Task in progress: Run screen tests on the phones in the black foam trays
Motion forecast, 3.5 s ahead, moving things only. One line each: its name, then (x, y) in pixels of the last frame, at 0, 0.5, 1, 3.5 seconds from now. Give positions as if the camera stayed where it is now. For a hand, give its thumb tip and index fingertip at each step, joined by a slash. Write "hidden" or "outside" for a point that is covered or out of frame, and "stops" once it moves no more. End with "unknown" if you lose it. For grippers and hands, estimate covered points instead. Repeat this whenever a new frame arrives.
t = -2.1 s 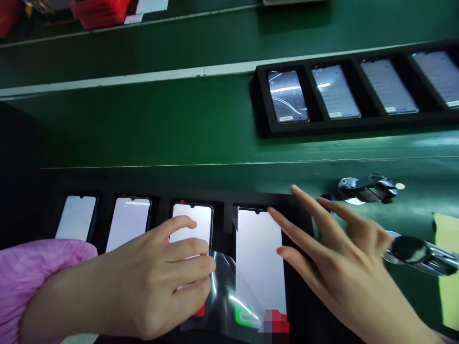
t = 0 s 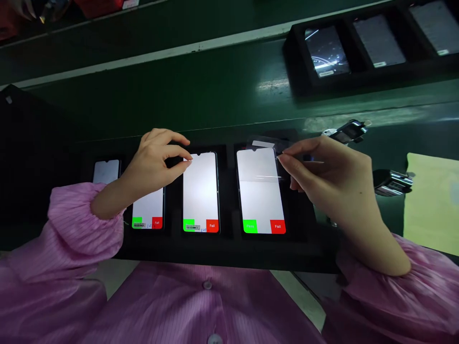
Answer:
clear screen protector film: (264, 156) (248, 175) (266, 160) (265, 186)
clear screen protector film: (200, 192) (200, 192) (200, 192) (209, 197)
left hand: (187, 159)/(188, 164) (181, 201)/(188, 209) (179, 206)/(187, 211) (138, 173)/(146, 169)
right hand: (277, 158)/(286, 158) (254, 184)/(258, 142) (265, 172)/(265, 146) (215, 212)/(209, 220)

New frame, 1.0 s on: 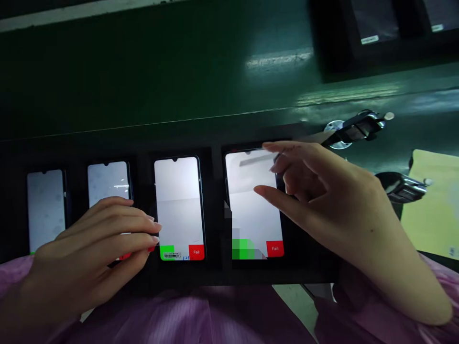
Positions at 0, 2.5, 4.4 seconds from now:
clear screen protector film: (260, 162) (260, 195) (260, 195)
clear screen protector film: (179, 208) (194, 213) (189, 193)
left hand: (146, 236)/(157, 245) (85, 191)/(98, 183) (30, 184)/(44, 175)
right hand: (261, 185)/(262, 151) (196, 241)/(190, 248) unknown

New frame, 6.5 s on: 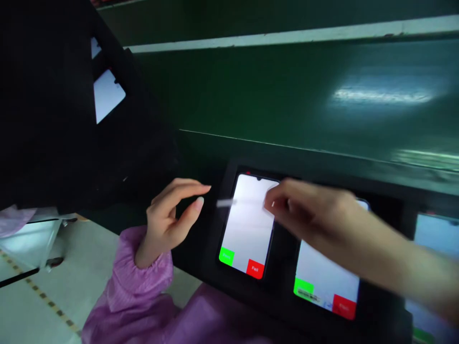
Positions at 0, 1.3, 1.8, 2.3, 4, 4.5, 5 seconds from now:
clear screen protector film: (242, 203) hidden (244, 212) stops

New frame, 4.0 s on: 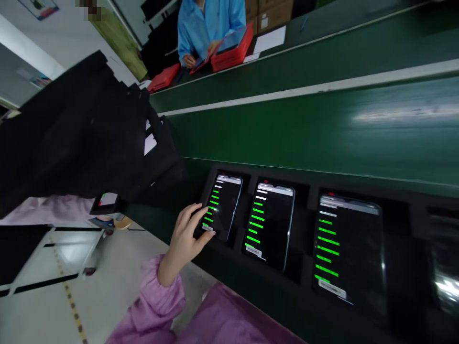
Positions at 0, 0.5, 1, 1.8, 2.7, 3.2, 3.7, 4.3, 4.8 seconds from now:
left hand: (209, 226)/(207, 207) (210, 238)/(208, 216) (211, 238)/(213, 220) (210, 240)/(216, 220) (215, 233)/(217, 217) (268, 275)/(258, 234) (269, 276)/(258, 238) (259, 266)/(258, 239) (259, 267)/(259, 239)

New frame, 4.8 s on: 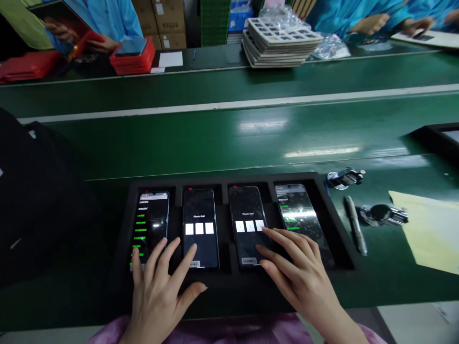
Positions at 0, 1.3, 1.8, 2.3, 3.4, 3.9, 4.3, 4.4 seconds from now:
left hand: (199, 277)/(194, 248) (208, 266)/(193, 230) (146, 210)/(152, 208) (190, 278)/(189, 247) (196, 270)/(195, 248) (199, 274)/(194, 247) (200, 274)/(194, 246) (200, 266)/(191, 233)

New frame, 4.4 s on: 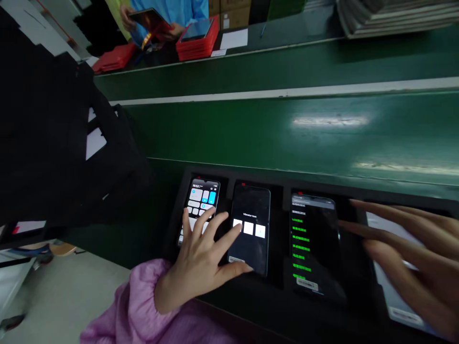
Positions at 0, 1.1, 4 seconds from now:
black foam tray with four phones: (283, 241) (283, 241) (288, 155)
clear screen protector film: (402, 268) (402, 268) (396, 161)
clear screen protector film: (317, 247) (317, 247) (309, 153)
clear screen protector film: (250, 228) (250, 228) (252, 147)
clear screen protector film: (200, 207) (200, 207) (212, 142)
left hand: (249, 270)/(238, 231) (193, 200)/(195, 188) (195, 166)/(181, 148)
right hand: (350, 239)/(323, 219) (307, 233)/(294, 213) unknown

